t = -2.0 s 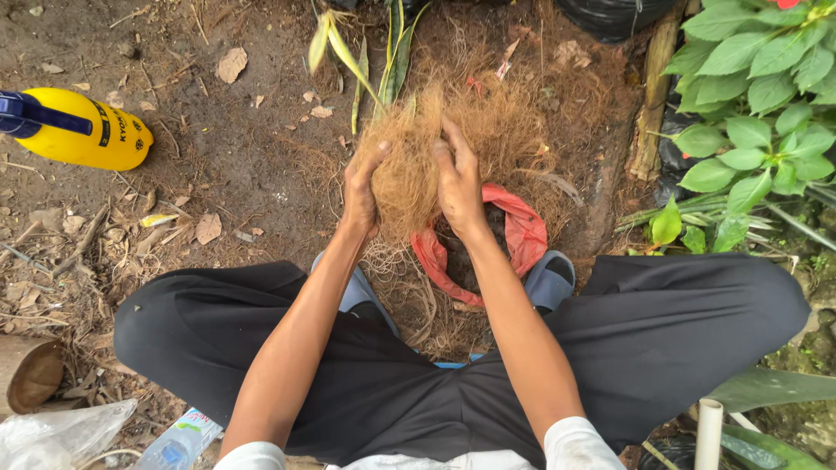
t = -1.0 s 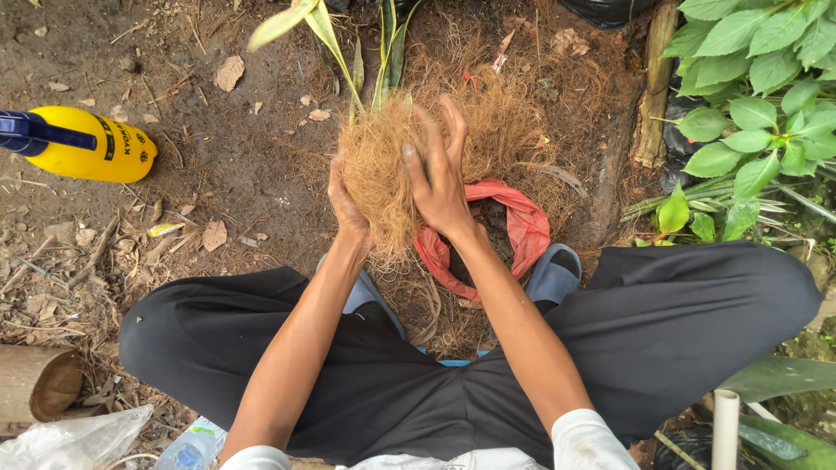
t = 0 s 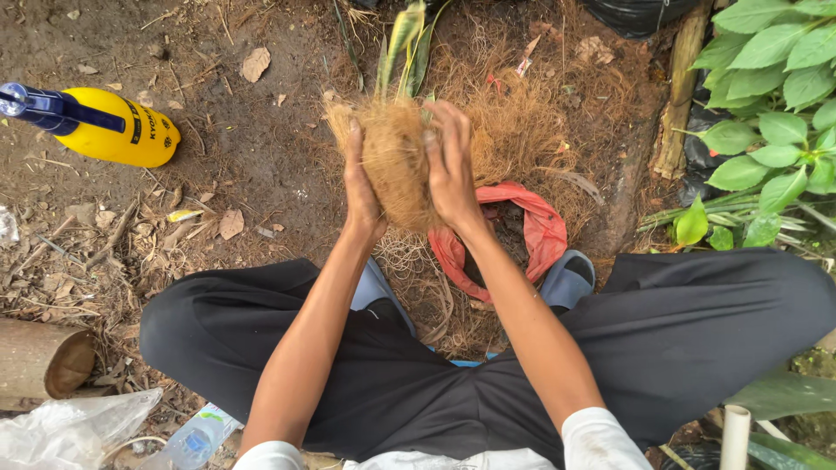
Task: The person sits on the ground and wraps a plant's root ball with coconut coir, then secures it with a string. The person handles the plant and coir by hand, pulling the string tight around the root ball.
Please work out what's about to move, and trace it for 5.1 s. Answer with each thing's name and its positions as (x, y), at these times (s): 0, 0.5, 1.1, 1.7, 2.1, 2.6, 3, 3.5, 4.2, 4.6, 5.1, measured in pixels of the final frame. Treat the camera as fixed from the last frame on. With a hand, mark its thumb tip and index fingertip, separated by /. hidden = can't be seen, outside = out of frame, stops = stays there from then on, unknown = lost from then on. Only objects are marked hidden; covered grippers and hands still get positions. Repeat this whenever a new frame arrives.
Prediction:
snake plant with coir-wrapped root ball: (395, 159) (414, 156) (369, 154) (392, 166) (433, 159) (480, 184) (486, 183) (488, 170) (497, 170) (474, 178) (461, 188)
thin beige string: (405, 251) (405, 251) (405, 251) (405, 251) (405, 251) (408, 242) (414, 233) (423, 221) (441, 190) (349, 143) (317, 166)
left hand: (354, 129)/(382, 118) (337, 135)/(353, 119) (337, 139)/(353, 115) (354, 136)/(384, 122) (392, 143)/(395, 123) (421, 265)/(425, 242) (406, 213)/(398, 211) (415, 176)/(421, 179) (418, 169)/(423, 165) (302, 96)/(306, 82) (297, 114)/(314, 105)
right hand: (430, 131)/(429, 102) (443, 125)/(429, 106) (371, 145)/(383, 92) (406, 145)/(415, 117) (445, 149)/(440, 125) (502, 169)/(484, 160) (506, 169)/(486, 163) (532, 164)/(486, 144) (545, 167)/(511, 144) (502, 162)/(472, 151) (483, 166)/(459, 167)

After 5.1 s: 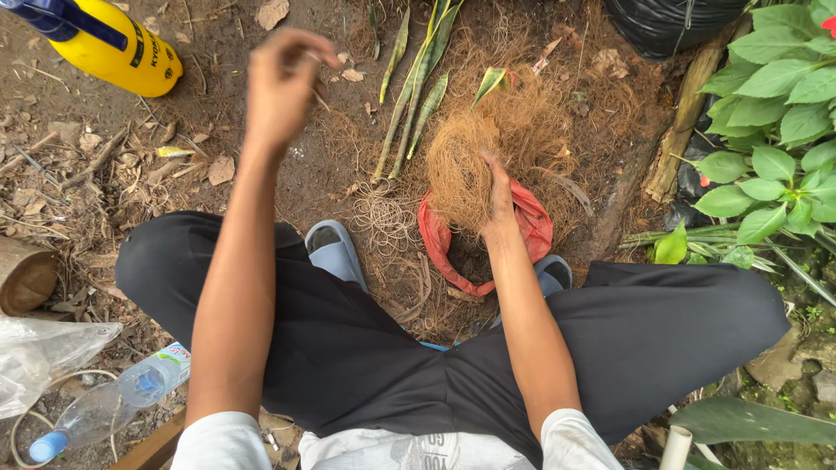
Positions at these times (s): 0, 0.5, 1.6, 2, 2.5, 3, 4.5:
snake plant with coir-wrapped root ball: (461, 170) (441, 185) (441, 186) (445, 178) (419, 173) (405, 166) (406, 191)
thin beige string: (321, 101) (420, 138) (408, 183) (448, 155) (428, 122) (443, 174) (431, 149)
left hand: (309, 56)/(328, 50) (426, 112)/(435, 93) (375, 195)/(379, 193) (438, 154)/(408, 121) (406, 135)/(423, 133) (383, 125)/(401, 126) (407, 156)/(414, 154)
right hand: (487, 151)/(463, 149) (458, 165)/(442, 161) (456, 174)/(452, 161) (448, 170)/(472, 150) (494, 144)/(473, 123) (461, 165)/(461, 183) (446, 150)/(445, 141)

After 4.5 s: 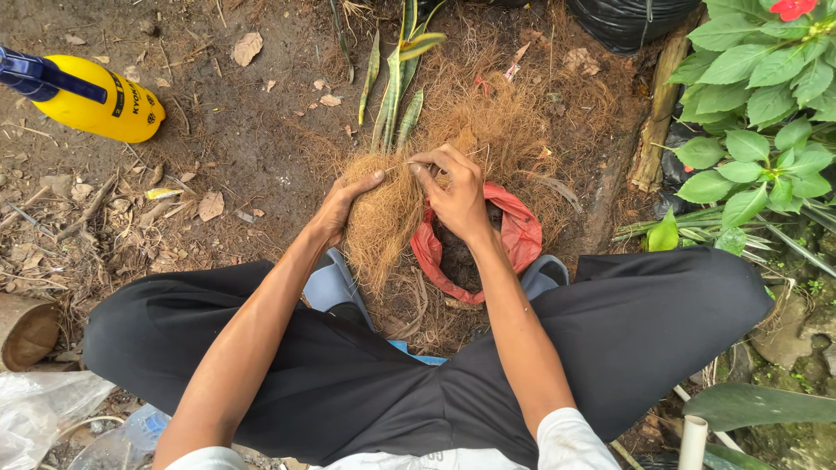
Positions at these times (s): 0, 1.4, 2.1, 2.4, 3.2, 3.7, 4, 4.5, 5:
snake plant with coir-wrapped root ball: (383, 209) (389, 197) (395, 184) (393, 163) (414, 175) (402, 183) (402, 182) (402, 192) (391, 196)
thin beige string: (398, 168) (425, 175) (419, 177) (391, 178) (435, 162) (420, 173) (424, 178) (417, 187) (412, 185)
left hand: (379, 175)/(388, 171) (378, 179)/(374, 157) (409, 180)/(379, 155) (399, 150)/(375, 146) (410, 170)/(385, 122) (402, 187)/(385, 147) (405, 192)/(386, 147) (401, 191)/(395, 169) (402, 198)/(393, 164)
right hand: (414, 167)/(413, 158) (461, 158)/(456, 176) (429, 175)/(425, 182) (384, 189)/(388, 181) (449, 167)/(453, 153) (433, 174)/(437, 159) (440, 170)/(449, 176) (439, 180)/(445, 178) (424, 178)/(431, 176)

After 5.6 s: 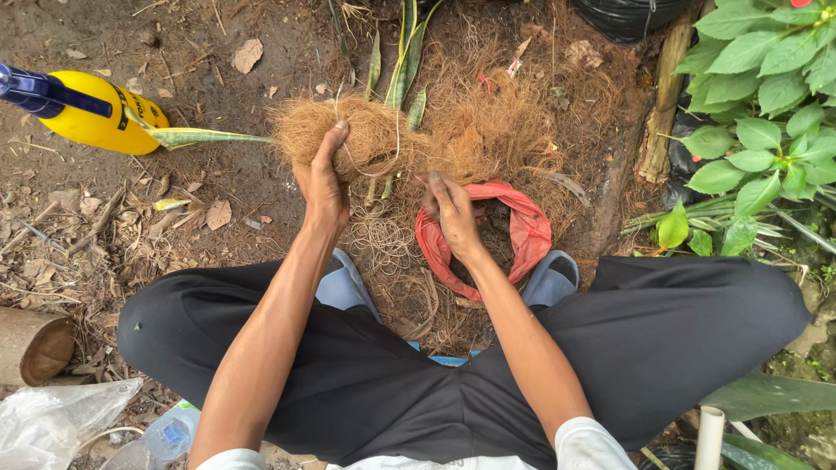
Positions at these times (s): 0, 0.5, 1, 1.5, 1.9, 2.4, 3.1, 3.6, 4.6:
snake plant with coir-wrapped root ball: (350, 137) (297, 114) (349, 129) (367, 134) (347, 125) (357, 134) (403, 203) (389, 161) (348, 152)
thin beige string: (385, 164) (372, 121) (360, 168) (374, 167) (354, 170) (385, 194) (424, 182) (402, 177) (351, 161)
left hand: (341, 128)/(330, 116) (291, 111)/(266, 100) (345, 128)/(327, 111) (362, 128)/(342, 111) (338, 117)/(326, 108) (333, 123)/(345, 116) (407, 198)/(397, 167) (401, 156)/(392, 146) (335, 142)/(339, 134)
right hand: (441, 174)/(421, 189) (494, 213)/(486, 223) (377, 199)/(372, 179) (385, 189)/(377, 182) (372, 207)/(385, 241) (392, 205)/(401, 219) (457, 155)/(449, 169) (414, 199)/(409, 178) (410, 210)/(413, 202)

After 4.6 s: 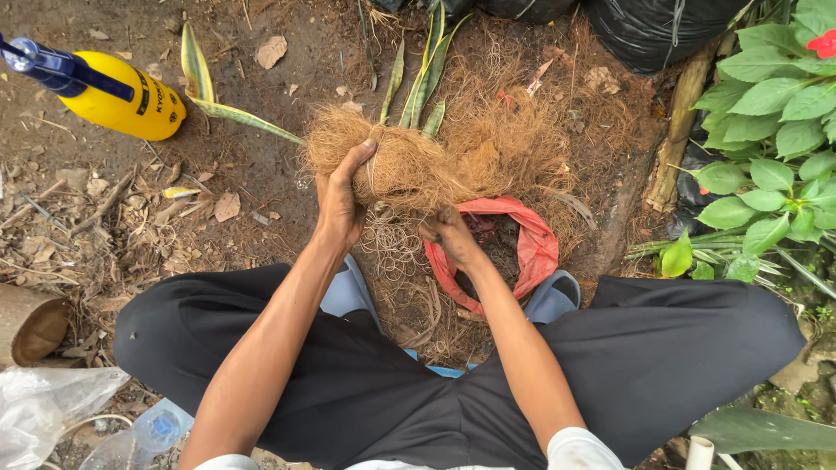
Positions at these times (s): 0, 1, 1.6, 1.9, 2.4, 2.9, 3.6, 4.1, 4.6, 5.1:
snake plant with coir-wrapped root ball: (379, 159) (417, 222) (391, 170) (389, 169) (380, 156) (408, 192) (402, 198) (420, 217) (418, 191) (393, 165)
thin beige string: (374, 167) (437, 205) (412, 185) (404, 184) (395, 179) (403, 196) (385, 197) (436, 210) (426, 192) (386, 171)
left hand: (368, 148)/(370, 140) (421, 213)/(418, 186) (405, 170)/(376, 154) (385, 158)/(374, 146) (384, 149)/(355, 138) (408, 174)/(398, 155) (394, 172)/(399, 171) (429, 209)/(422, 189) (404, 168)/(401, 172) (350, 141)/(357, 141)
right hand: (428, 220)/(431, 212) (503, 163)/(487, 169) (422, 207)/(419, 195) (417, 207)/(413, 195) (402, 232)/(395, 220) (406, 231)/(406, 215) (445, 203)/(434, 194) (457, 177)/(446, 182) (409, 223)/(405, 219) (398, 242)/(394, 234)

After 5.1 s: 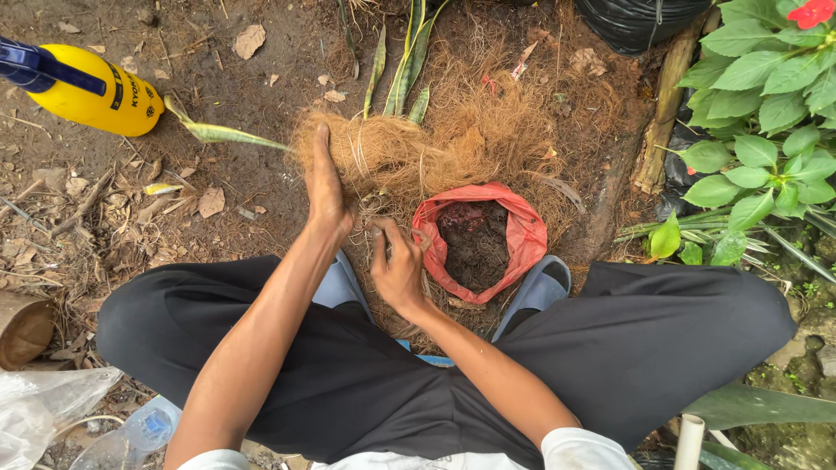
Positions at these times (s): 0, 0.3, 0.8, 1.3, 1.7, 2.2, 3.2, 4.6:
snake plant with coir-wrapped root ball: (368, 154) (360, 158) (387, 180) (351, 161) (341, 154) (360, 160) (388, 193) (395, 209)
thin beige string: (361, 159) (344, 163) (371, 179) (425, 178) (335, 155) (343, 156) (370, 186) (380, 199)
left hand: (321, 130)/(330, 130) (309, 142)/(337, 137) (353, 146)/(371, 152) (316, 138)/(310, 141) (299, 129)/(303, 129) (313, 128)/(334, 127) (364, 144)/(377, 151) (378, 159)/(389, 170)
right hand: (377, 232)/(372, 224) (386, 219)/(381, 221) (417, 223)/(422, 198) (460, 187)/(502, 153) (552, 176)/(515, 166) (411, 200)/(426, 174) (415, 222)/(411, 200) (427, 226)/(426, 197)

